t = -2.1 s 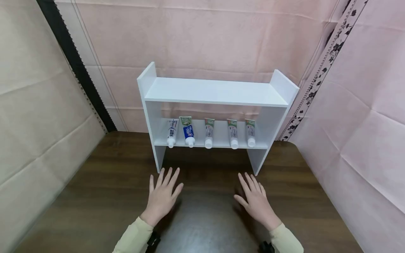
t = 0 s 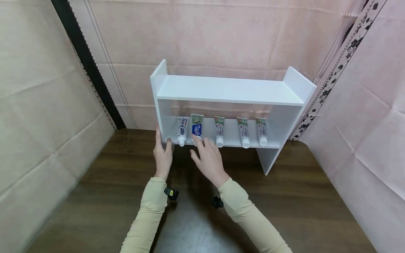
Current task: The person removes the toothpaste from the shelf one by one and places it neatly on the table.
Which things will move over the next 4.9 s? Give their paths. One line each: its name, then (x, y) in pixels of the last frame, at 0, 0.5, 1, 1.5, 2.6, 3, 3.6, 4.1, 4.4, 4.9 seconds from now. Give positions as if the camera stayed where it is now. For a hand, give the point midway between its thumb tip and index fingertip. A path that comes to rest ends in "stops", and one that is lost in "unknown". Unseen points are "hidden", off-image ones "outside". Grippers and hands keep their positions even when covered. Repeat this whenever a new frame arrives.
white toothpaste tube with blue lettering: (182, 130) (182, 129) (182, 133) (182, 135) (190, 152) (199, 164) (204, 191) (201, 193) (200, 195) (198, 196)
right hand: (189, 143) (177, 140) (180, 145) (178, 147) (190, 160) (200, 171) (203, 193) (199, 198) (196, 203) (195, 207)

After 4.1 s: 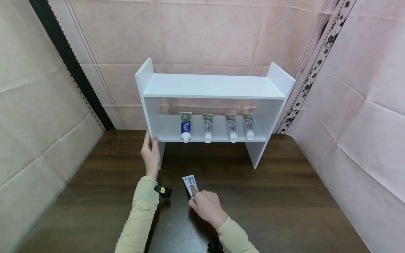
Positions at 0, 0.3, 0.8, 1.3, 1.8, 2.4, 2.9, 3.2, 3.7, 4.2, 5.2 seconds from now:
blue and green toothpaste tube: (185, 126) (185, 126) (185, 126) (185, 126) (185, 126) (186, 126) (185, 128) (187, 129) (188, 134) (190, 141) (207, 159)
right hand: (190, 194) (187, 199) (186, 202) (187, 191) (184, 152) (179, 135) (181, 138) (182, 138) (185, 145) (188, 152) (211, 167)

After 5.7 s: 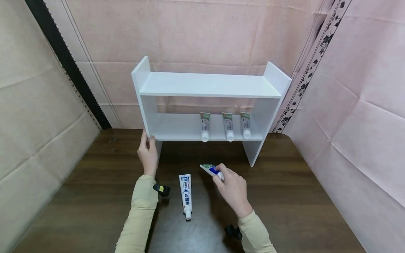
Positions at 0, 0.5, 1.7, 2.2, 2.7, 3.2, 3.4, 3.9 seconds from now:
blue and green toothpaste tube: (214, 171) (213, 182) (211, 187) stops
right hand: (215, 173) (211, 185) (205, 198) (206, 195) (207, 167) (202, 137) (199, 133) (202, 137)

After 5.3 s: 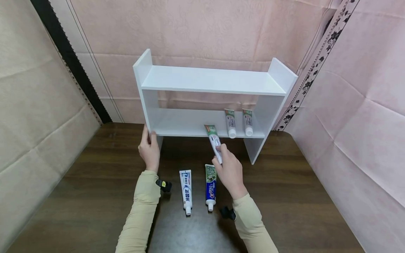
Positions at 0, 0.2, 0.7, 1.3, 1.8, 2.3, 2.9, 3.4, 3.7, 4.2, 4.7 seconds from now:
white toothpaste tube with green end: (215, 143) (217, 147) (223, 154) (233, 169) (237, 181) (234, 183) (234, 186) (234, 188) stops
right hand: (215, 153) (217, 157) (223, 166) (234, 176) (236, 182) (234, 190) (232, 198) (232, 196) (232, 179) (233, 144) (228, 132)

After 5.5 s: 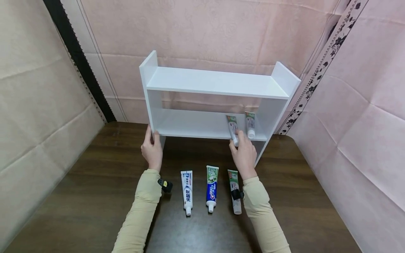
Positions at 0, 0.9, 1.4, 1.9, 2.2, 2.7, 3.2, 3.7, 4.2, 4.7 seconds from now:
white toothpaste tube with green end: (233, 129) (235, 132) (237, 137) (244, 146) (247, 151) (253, 162) (257, 180) (257, 185) (254, 188) (253, 192)
right hand: (231, 137) (235, 141) (238, 145) (246, 155) (249, 160) (259, 172) (262, 183) (258, 189) (255, 195) (254, 200)

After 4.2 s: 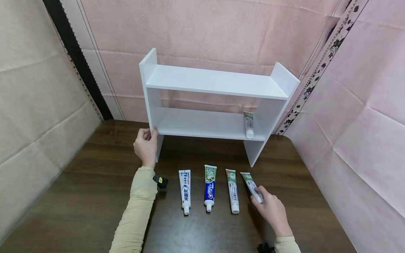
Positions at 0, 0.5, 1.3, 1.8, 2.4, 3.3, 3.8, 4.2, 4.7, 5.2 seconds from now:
right hand: (253, 194) (251, 200) (251, 197) (240, 178) (246, 142) (243, 134) (247, 133) (247, 133) (248, 136) (248, 138)

